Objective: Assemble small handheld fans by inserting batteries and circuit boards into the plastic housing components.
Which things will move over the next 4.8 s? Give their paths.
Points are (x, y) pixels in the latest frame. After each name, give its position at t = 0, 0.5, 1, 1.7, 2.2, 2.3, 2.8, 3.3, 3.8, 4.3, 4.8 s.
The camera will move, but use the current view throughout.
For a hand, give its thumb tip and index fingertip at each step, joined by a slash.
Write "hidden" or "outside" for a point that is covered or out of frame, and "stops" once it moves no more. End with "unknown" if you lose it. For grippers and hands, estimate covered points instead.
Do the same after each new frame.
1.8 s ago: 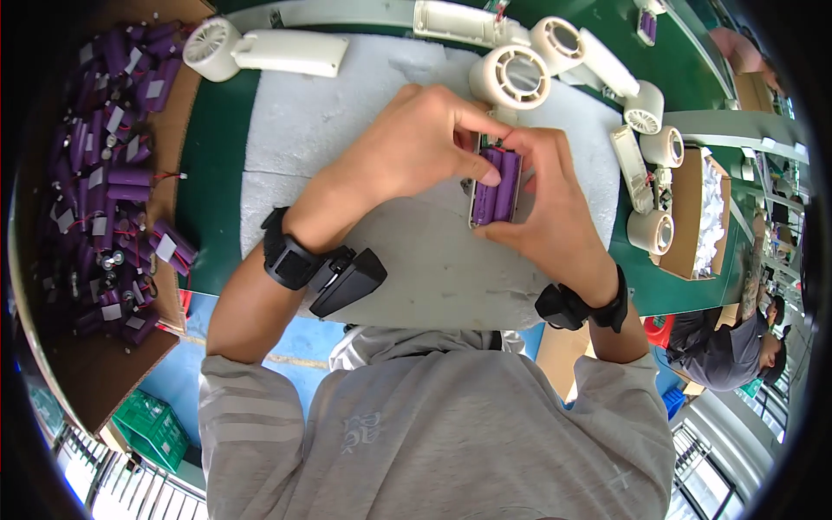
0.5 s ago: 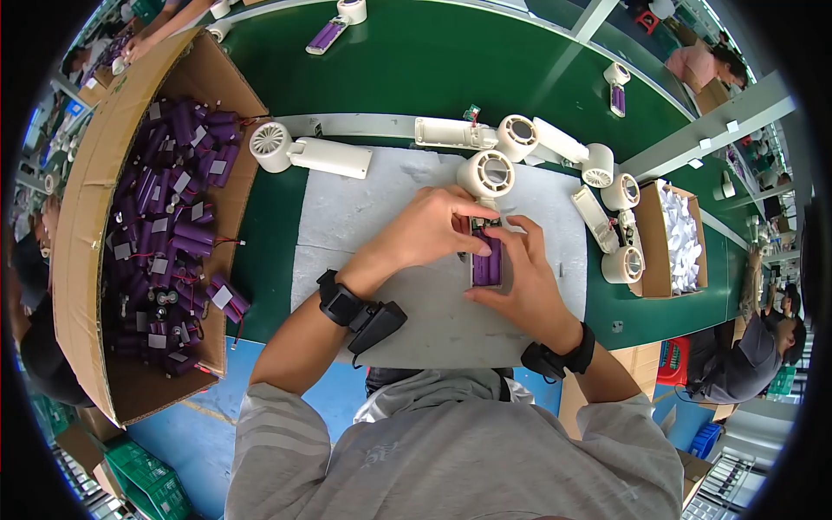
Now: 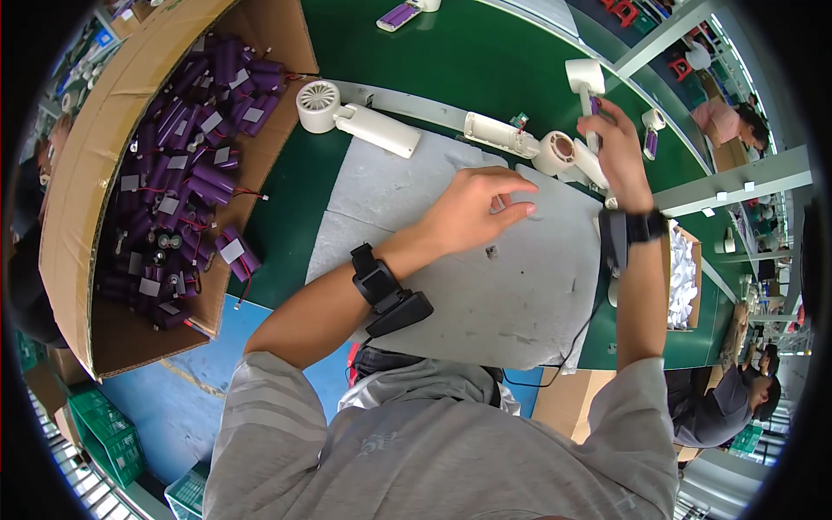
white handheld fan with battery fitted: (589, 101) (662, 173) stops
white fan housing with open handle: (524, 143) (525, 143) (523, 221) (539, 193) (530, 224) (533, 229) (528, 229) stops
purple battery pack with wires: (237, 252) (237, 252) (237, 252) (238, 254) (580, 245) (589, 275) (552, 253) (541, 260) (542, 260) (550, 261) (549, 262)
small green circuit board: (519, 121) (519, 121) hidden hidden (517, 220) (515, 222) (505, 235) (495, 237) (492, 239) (490, 231) (494, 232)
left hand: (531, 213)/(538, 193) (518, 173)/(521, 159) (533, 217)/(522, 195) (528, 236)/(524, 213) (517, 250)/(525, 227) (512, 254)/(527, 226) (504, 249)/(518, 227) (485, 237)/(506, 236) (498, 251)/(512, 246) (509, 251)/(514, 238) (502, 246)/(522, 227)
right hand: (586, 124)/(591, 105) (557, 155)/(549, 123) (550, 197)/(530, 171) (270, 275)/(255, 271) (593, 167)/(581, 199) (572, 204)/(569, 230) (519, 247)/(523, 240) (515, 255)/(515, 248) (519, 254)/(515, 246) (522, 251)/(519, 241) (516, 254)/(513, 245)

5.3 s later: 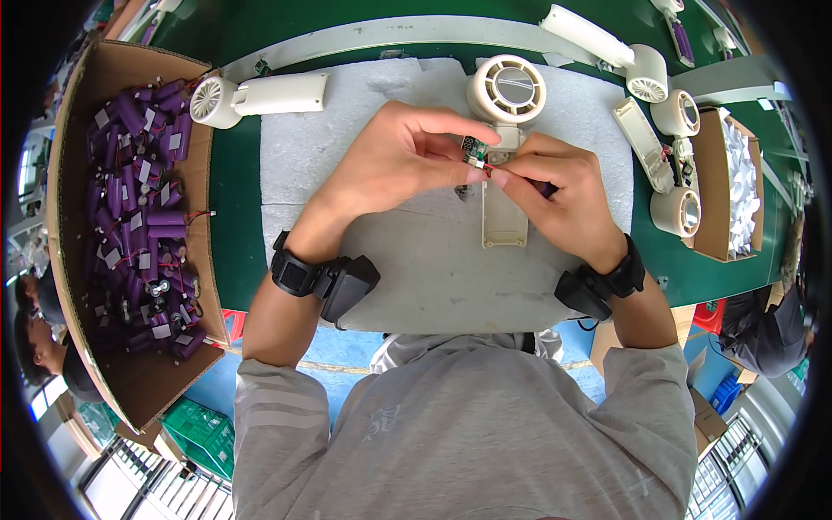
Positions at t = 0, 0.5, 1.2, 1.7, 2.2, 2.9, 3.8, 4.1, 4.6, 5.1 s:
purple battery pack with wires: (546, 187) (542, 194) (547, 178) (549, 174) (551, 173) (560, 183) (554, 173) (555, 192) (565, 184) (555, 182)
small green circuit board: (474, 151) (476, 151) (495, 146) (505, 148) (512, 147) (506, 161) stops
left hand: (470, 180)/(489, 145) (476, 174)/(498, 138) (480, 170)/(506, 134) (479, 164)/(496, 133) (474, 159)/(496, 139) (480, 174)/(498, 147) (477, 156)/(512, 138) (477, 167)/(516, 148) (493, 172)/(518, 149) (488, 172)/(513, 149)
right hand: (501, 180)/(501, 175) (500, 180)/(498, 171) (504, 168)/(509, 136) (501, 164)/(513, 130) (504, 162)/(511, 126) (519, 169)/(515, 146) (517, 158)/(525, 133) (527, 203)/(524, 153) (581, 196)/(583, 168) (569, 202)/(571, 194)

